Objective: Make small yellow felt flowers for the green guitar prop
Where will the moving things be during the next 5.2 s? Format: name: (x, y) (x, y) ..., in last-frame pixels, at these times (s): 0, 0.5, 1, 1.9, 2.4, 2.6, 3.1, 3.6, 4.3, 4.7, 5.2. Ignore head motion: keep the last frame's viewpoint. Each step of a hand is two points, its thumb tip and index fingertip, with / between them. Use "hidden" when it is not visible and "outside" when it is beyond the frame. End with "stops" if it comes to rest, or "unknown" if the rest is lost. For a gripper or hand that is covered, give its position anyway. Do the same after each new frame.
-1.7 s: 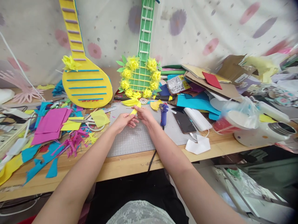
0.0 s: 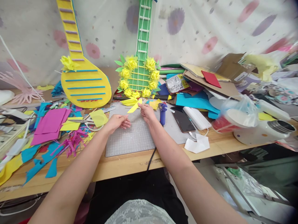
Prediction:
folded yellow felt strip: (134, 108) (133, 109) (130, 111) (127, 114) (119, 112) (117, 111) (116, 111) (116, 110) (121, 110) stops
small round wire spool: (142, 101) (142, 101) (142, 101) (142, 101) hidden hidden hidden (132, 112) (134, 116) stops
left hand: (130, 115)/(129, 122) (136, 112)/(132, 115) (131, 107)/(131, 111) (132, 115)/(131, 117) (124, 112)/(123, 115) (122, 111)/(122, 114) (120, 110)/(121, 113) (125, 112)/(121, 114) (130, 117)/(127, 115) (130, 115)/(126, 115) (128, 114)/(124, 114)
right hand: (136, 102)/(141, 107) (133, 103)/(140, 109) (131, 104)/(136, 109) (129, 106)/(132, 111) (140, 102)/(140, 101) (139, 103)/(140, 101) (140, 102)/(141, 101) (129, 115)/(131, 114) (129, 118)/(133, 119) (129, 118)/(132, 119) (126, 118)/(127, 113)

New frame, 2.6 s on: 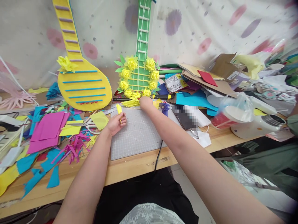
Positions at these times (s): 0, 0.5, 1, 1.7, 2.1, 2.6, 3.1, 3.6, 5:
folded yellow felt strip: (119, 112) (119, 112) (118, 111) (124, 111) (123, 112) (122, 111) (121, 111) (114, 110) (133, 116)
left hand: (124, 112)/(125, 115) (122, 111)/(124, 114) (128, 113)/(124, 115) (133, 118)/(130, 116) (133, 116)/(128, 116) (131, 115)/(127, 115) (130, 114)/(126, 114) (126, 111)/(120, 113) (134, 113)/(136, 117)
right hand: (140, 103)/(141, 101) (141, 102)/(142, 102) (132, 116)/(133, 114) (132, 119)/(135, 119) (131, 119)/(135, 119) (129, 119)/(129, 114) (131, 116)/(131, 113) (131, 115)/(130, 116) (135, 111)/(141, 111)

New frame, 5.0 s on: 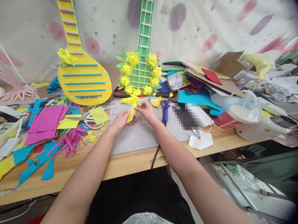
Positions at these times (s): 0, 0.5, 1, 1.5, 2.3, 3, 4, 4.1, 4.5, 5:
folded yellow felt strip: (132, 113) (132, 113) (128, 111) (129, 112) (130, 112) (130, 112) (125, 109) (123, 109) (119, 106) (121, 109)
left hand: (133, 109)/(135, 113) (134, 111)/(133, 111) (130, 108)/(129, 109) (132, 109)/(129, 110) (132, 109)/(129, 110) (132, 109)/(129, 110) (126, 107)/(124, 108) (124, 107)/(123, 107) (120, 105)/(120, 106) (122, 109)/(122, 108)
right hand: (134, 107)/(140, 107) (135, 107)/(141, 107) (136, 106)/(137, 110) (131, 111)/(132, 113) (132, 110)/(133, 113) (131, 110)/(133, 113) (134, 112)/(127, 108) (133, 112)/(125, 106) (126, 110)/(123, 106) (126, 107)/(125, 108)

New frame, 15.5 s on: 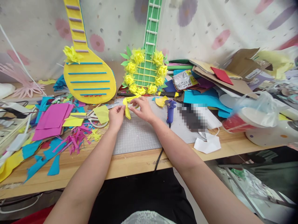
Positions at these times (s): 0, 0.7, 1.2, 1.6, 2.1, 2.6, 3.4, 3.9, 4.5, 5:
folded yellow felt strip: (127, 109) (127, 108) (128, 108) (128, 109) (124, 112) (125, 112) (126, 115) stops
white-handled scissors: (98, 116) (98, 116) (98, 116) (98, 116) (98, 116) (98, 116) (98, 116) (98, 116) (90, 101) (123, 102)
pale yellow felt square scrap: (101, 114) (101, 114) (101, 114) (101, 114) (101, 114) (101, 114) (101, 114) (101, 114) (108, 114) (108, 115)
left hand: (125, 106)/(126, 107) (125, 105)/(126, 107) (127, 105)/(127, 107) (131, 106)/(127, 108) (127, 110)/(123, 111) (127, 110)/(123, 111) (117, 105)/(114, 104) unknown
right hand: (129, 107)/(129, 105) (131, 105)/(134, 104) (132, 105)/(134, 107) (131, 106)/(133, 108) (129, 111)/(130, 111) (130, 110)/(131, 110) (134, 105)/(134, 107) (137, 103)/(136, 106) (124, 104)/(122, 104) (122, 107)/(123, 108)

